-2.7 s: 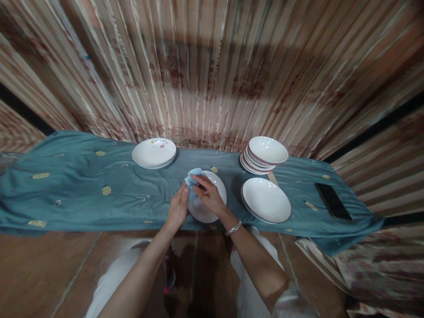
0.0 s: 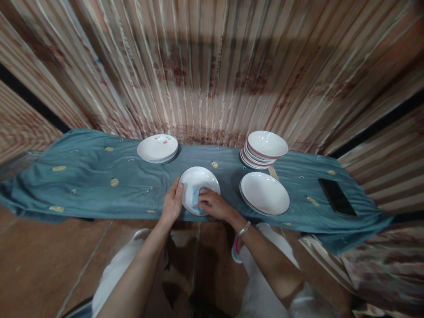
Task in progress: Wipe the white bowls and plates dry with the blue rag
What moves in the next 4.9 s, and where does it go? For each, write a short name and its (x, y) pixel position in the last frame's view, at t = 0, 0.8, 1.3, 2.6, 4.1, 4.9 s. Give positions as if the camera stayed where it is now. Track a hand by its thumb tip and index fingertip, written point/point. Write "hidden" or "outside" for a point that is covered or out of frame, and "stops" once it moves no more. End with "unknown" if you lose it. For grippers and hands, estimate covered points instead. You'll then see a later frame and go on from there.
blue rag: (197, 196) (208, 174) (193, 174) (206, 206) (203, 172) (181, 184)
right hand: (201, 203)/(196, 209) (208, 185)/(200, 178) (194, 187)/(187, 176) (209, 215)/(204, 213) (204, 180)/(200, 167) (184, 195)/(177, 191)

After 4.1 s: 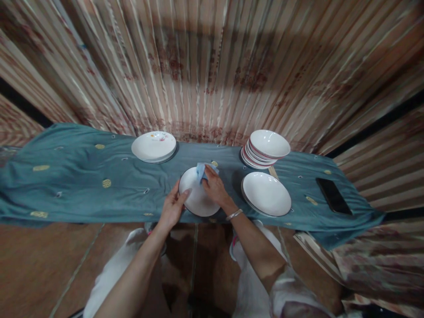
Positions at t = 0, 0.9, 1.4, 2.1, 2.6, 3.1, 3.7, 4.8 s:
blue rag: (203, 172) (182, 186) (200, 213) (215, 187) (204, 178) (192, 197) (216, 200) (224, 184)
left hand: (190, 190)/(182, 180) (184, 188)/(185, 184) (185, 187)/(182, 180) (186, 189)/(181, 179) (186, 189)/(183, 179) (185, 188)/(182, 180) (183, 187)/(182, 181) (211, 217)/(212, 207)
right hand: (204, 180)/(200, 167) (185, 197)/(177, 193) (199, 216)/(196, 215) (214, 192)/(209, 192) (202, 194)/(194, 183) (196, 211)/(190, 208) (219, 211)/(211, 210) (224, 188)/(219, 179)

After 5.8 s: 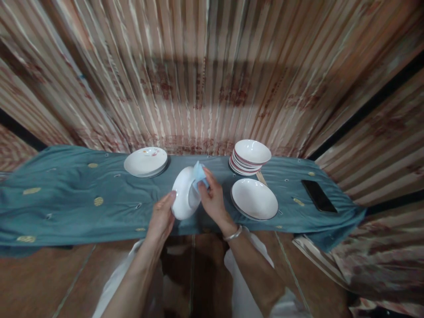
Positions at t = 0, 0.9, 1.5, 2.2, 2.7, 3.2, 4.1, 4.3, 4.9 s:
blue rag: (199, 176) (187, 171) (181, 175) (204, 175) (203, 168) (186, 177) (209, 179) (209, 177) (203, 171)
left hand: (179, 191)/(182, 191) (174, 193)/(178, 194) (178, 193)/(181, 195) (179, 196)/(183, 193) (184, 205)/(185, 190) (185, 207)/(186, 189) (182, 209)/(183, 193) (182, 208)/(182, 192) (174, 192)/(178, 190)
right hand: (199, 183)/(195, 170) (189, 181)/(187, 168) (183, 192)/(178, 177) (205, 178)/(200, 173) (206, 175)/(202, 167) (188, 195)/(182, 180) (208, 180)/(206, 172) (208, 179)/(206, 171) (206, 178)/(202, 169)

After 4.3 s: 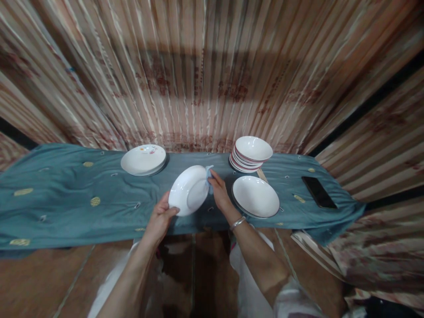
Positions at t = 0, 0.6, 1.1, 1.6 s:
blue rag: (209, 175) (204, 169) (181, 183) (186, 175)
left hand: (182, 208)/(183, 191) (175, 193)/(177, 189) (179, 197)/(180, 190) (175, 194)/(178, 192)
right hand: (209, 178)/(206, 170) (206, 177)/(202, 167) (181, 203)/(173, 188) (187, 192)/(181, 177)

